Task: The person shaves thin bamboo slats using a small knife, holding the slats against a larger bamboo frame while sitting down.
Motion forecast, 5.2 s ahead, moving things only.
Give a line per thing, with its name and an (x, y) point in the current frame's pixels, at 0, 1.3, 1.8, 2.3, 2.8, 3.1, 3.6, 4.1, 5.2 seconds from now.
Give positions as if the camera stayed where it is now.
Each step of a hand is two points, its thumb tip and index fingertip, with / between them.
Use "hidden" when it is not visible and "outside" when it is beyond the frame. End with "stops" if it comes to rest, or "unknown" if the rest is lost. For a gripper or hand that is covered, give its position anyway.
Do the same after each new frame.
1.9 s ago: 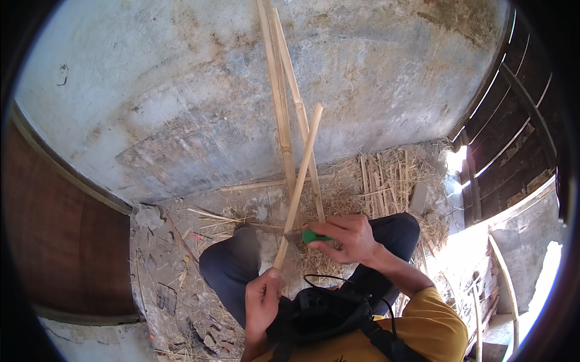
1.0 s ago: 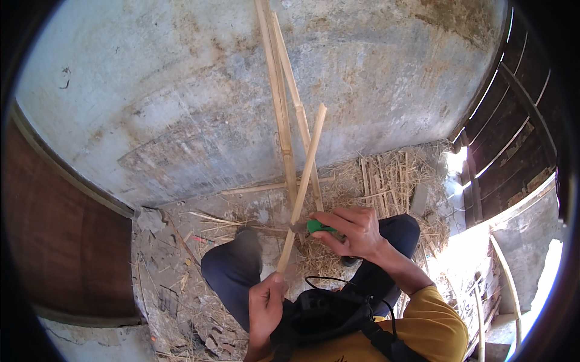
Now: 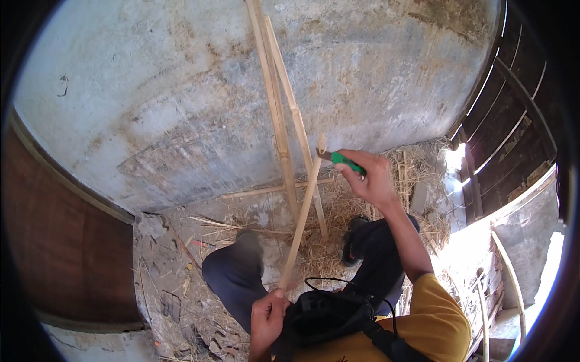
short bamboo slat: (302, 220) (290, 205) (311, 199) (315, 197) (309, 194) (298, 181) (297, 180) (306, 204) (296, 183)
green utility knife: (339, 158) (360, 151) (342, 159) (344, 160) (344, 165) (312, 242) (311, 242) (348, 184) (310, 240)
left hand: (278, 290)/(285, 305) (268, 259)/(283, 264) (291, 254)/(298, 257) (297, 247)/(300, 256) (288, 257)/(297, 266) (282, 255)/(291, 266) (282, 256)/(290, 271) (285, 275)/(291, 284) (281, 266)/(289, 269)
right hand: (336, 168)/(338, 156) (345, 155)/(342, 157) (323, 169)/(321, 177) (326, 168)/(324, 177) (336, 174)/(335, 173) (314, 249)/(312, 233) (313, 251)/(310, 230) (343, 196)/(343, 180) (311, 248)/(307, 228)

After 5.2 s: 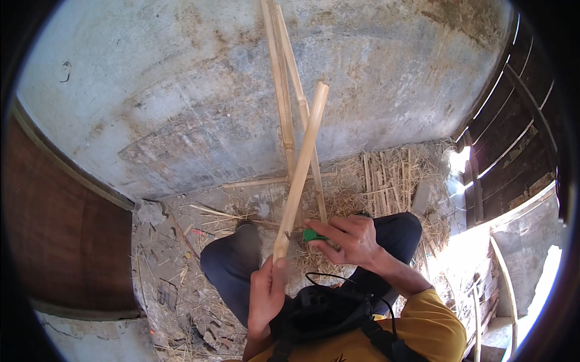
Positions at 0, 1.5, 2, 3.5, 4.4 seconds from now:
short bamboo slat: (300, 176) (304, 193) (300, 191) (296, 196) (296, 212)
green utility knife: (311, 234) (322, 223) (311, 242) (317, 220) (333, 169)
left hand: (281, 261)/(288, 264) (283, 270)/(287, 276) (281, 271)/(287, 271) (278, 278)/(283, 283) (276, 280)/(283, 292)
right hand: (312, 243)/(309, 222) (321, 232)/(321, 214) (314, 247)/(312, 231) (317, 229)/(315, 209) (336, 178)/(335, 171)

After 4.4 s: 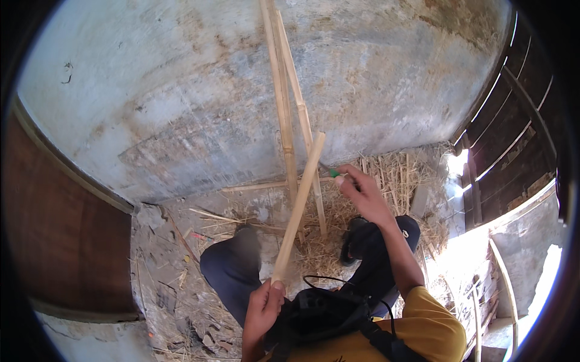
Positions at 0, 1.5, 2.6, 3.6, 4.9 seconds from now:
short bamboo slat: (296, 215) (307, 194) (344, 240) (299, 188) (311, 184)
green utility knife: (333, 173) (339, 173) (281, 233) (320, 219) (310, 251)
left hand: (277, 283)/(283, 294) (286, 258)/(292, 264) (307, 271)/(310, 262) (274, 255)/(284, 266) (284, 264)/(294, 273)
right hand: (336, 182)/(336, 175) (332, 172)/(312, 179) (283, 235)/(268, 253) (318, 227)/(309, 219) (312, 258)/(307, 242)

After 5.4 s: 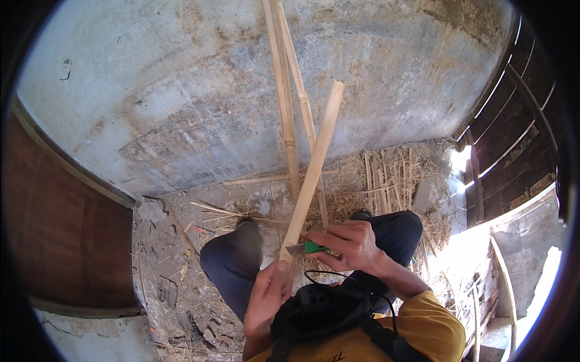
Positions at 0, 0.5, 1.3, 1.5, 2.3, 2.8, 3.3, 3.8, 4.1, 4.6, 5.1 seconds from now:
short bamboo slat: (312, 179) (308, 192) (295, 199) (307, 190) (305, 181) (300, 190) (307, 204) (321, 201) (313, 192) (307, 184) (304, 187)
green utility knife: (312, 247) (322, 224) (341, 193) (311, 241) (305, 251) (311, 234) (345, 196) (336, 207) (325, 229) (314, 244) (314, 240)
left hand: (282, 260)/(294, 275) (282, 268)/(288, 287) (272, 270)/(281, 289) (275, 263)/(285, 280) (274, 259)/(284, 279) (271, 263)/(280, 282) (278, 271)/(284, 284) (292, 262)/(292, 264) (290, 257)/(293, 266) (288, 255)/(294, 267) (287, 260)/(292, 254)
right hand: (315, 253)/(308, 236) (317, 233)/(318, 213) (330, 202)/(334, 194) (309, 248)/(310, 234) (304, 255)/(306, 242) (308, 241)/(312, 224) (330, 200)/(331, 187) (313, 218)/(310, 214) (316, 238)/(317, 221) (314, 249)/(313, 236) (313, 246)/(313, 232)

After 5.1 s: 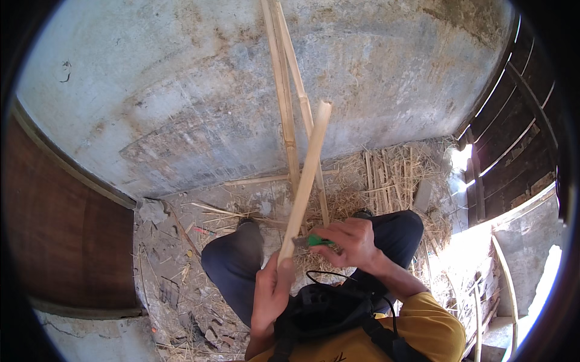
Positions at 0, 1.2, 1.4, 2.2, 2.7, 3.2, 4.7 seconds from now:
short bamboo slat: (304, 187) (308, 223) (304, 222) (310, 214) (303, 204) (301, 202) (291, 229)
green utility knife: (314, 241) (350, 180) (346, 185) (343, 193) (315, 235) (312, 242) (339, 199)
left hand: (288, 261)/(293, 255) (290, 283)/(294, 290) (286, 281)/(289, 290) (292, 263)/(295, 270) (289, 253)/(293, 262) (286, 250)/(294, 265) (277, 271)/(280, 283)
right hand: (314, 247)/(314, 232) (342, 187)/(346, 174) (337, 193)/(337, 184) (317, 207)/(314, 202) (312, 246)/(314, 226) (311, 249)/(311, 232) (333, 206)/(334, 192)

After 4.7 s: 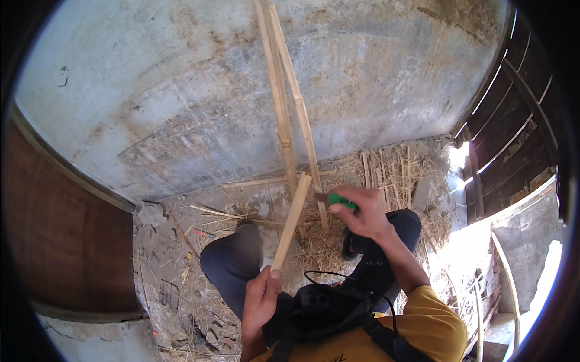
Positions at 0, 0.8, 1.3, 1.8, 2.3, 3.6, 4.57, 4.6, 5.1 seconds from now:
short bamboo slat: (289, 230) (291, 219) (293, 219) (292, 222) (292, 224) (295, 235) (308, 209) (307, 207) (311, 188)
green utility knife: (335, 199) (312, 233) (316, 227) (319, 222) (319, 220) (354, 178) (357, 175) (354, 179) (306, 247)
left hand: (275, 271)/(278, 284) (280, 267)/(285, 274) (281, 270)/(284, 277) (280, 272)/(284, 279) (279, 272)/(284, 283) (279, 280)/(282, 284) (272, 272)/(281, 276) (272, 271)/(281, 275) (281, 261)/(290, 265)
right hand: (329, 206)/(331, 192) (308, 241)/(310, 224) (311, 234)/(315, 218) (314, 231)/(318, 212) (314, 230)/(319, 211) (339, 182)/(334, 178) (355, 172)/(341, 173) (352, 178)/(339, 179) (306, 255)/(309, 240)

